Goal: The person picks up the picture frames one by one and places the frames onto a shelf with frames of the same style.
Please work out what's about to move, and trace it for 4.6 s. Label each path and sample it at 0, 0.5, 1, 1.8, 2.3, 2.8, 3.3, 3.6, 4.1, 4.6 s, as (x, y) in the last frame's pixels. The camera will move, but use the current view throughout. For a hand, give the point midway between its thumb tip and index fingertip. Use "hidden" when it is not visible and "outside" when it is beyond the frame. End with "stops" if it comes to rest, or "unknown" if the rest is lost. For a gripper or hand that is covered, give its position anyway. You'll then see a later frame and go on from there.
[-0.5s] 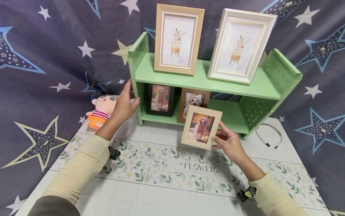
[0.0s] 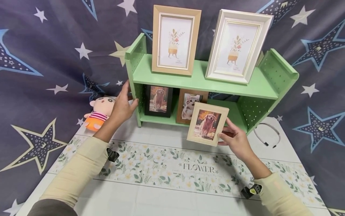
light wood picture frame with dog photo: (208, 124) (214, 122) (220, 121) (225, 114) (225, 112) stops
right hand: (218, 124) (224, 122) (229, 120) (235, 114) (235, 113) (235, 111) stops

